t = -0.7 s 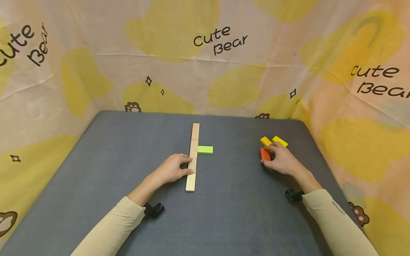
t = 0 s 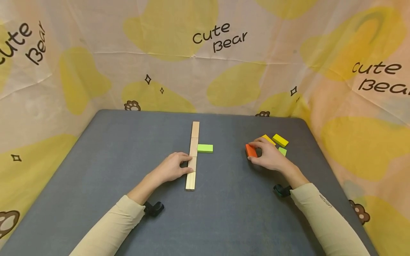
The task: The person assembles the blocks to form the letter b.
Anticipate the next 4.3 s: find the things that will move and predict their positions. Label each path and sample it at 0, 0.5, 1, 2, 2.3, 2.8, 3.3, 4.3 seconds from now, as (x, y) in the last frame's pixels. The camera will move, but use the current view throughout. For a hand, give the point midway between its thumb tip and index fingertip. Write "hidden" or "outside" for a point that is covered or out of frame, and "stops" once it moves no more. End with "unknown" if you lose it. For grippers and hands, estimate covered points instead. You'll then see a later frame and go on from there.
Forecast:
red-orange block: (251, 151) (237, 150) (227, 150) (220, 152) stops
right hand: (246, 151) (232, 150) (222, 151) (215, 153) (216, 153) (217, 153) (222, 152) (266, 150)

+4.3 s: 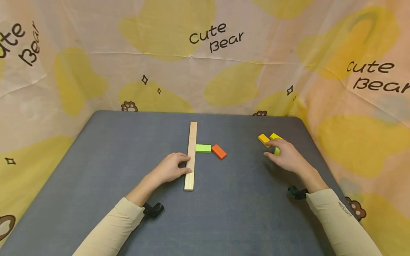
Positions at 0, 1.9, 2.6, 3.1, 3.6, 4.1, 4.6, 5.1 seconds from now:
light green block: (277, 151) (267, 155) (250, 160) (239, 161) (232, 164) (228, 165) stops
right hand: (263, 150) (266, 156) (248, 160) (237, 161) (231, 164) (227, 166) stops

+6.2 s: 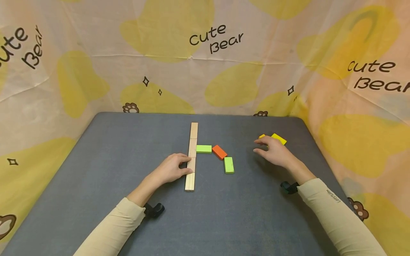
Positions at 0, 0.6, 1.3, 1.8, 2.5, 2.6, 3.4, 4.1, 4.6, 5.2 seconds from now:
golden yellow block: (262, 137) (265, 140) (264, 142) (262, 144) (259, 145) (258, 146) (242, 159) (228, 168) (222, 173) (220, 176)
right hand: (253, 147) (265, 142) (263, 141) (260, 143) (257, 145) (256, 147) (240, 159) (226, 169) (219, 175) (218, 178)

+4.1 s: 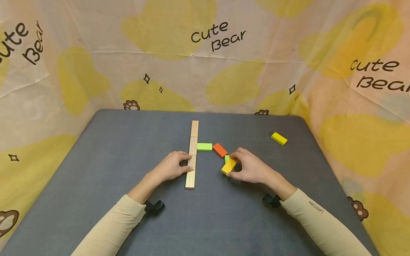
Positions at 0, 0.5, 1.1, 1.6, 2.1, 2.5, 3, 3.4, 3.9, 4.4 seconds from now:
golden yellow block: (229, 166) (222, 171) (221, 175) stops
right hand: (226, 168) (220, 173) (218, 177) (218, 179) (217, 179) (218, 178) (228, 168) (241, 156) (256, 143) (268, 138)

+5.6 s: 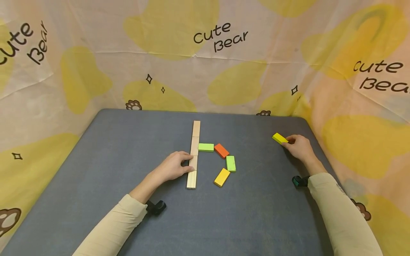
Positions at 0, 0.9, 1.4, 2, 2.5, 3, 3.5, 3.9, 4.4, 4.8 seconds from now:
bright yellow block: (280, 139) (269, 141) (256, 144) (240, 147) (227, 153) (215, 164) (210, 172) (207, 178) (205, 181) (206, 182)
right hand: (283, 142) (272, 143) (260, 145) (243, 149) (230, 156) (218, 166) (212, 174) (210, 179) (208, 183) (208, 184)

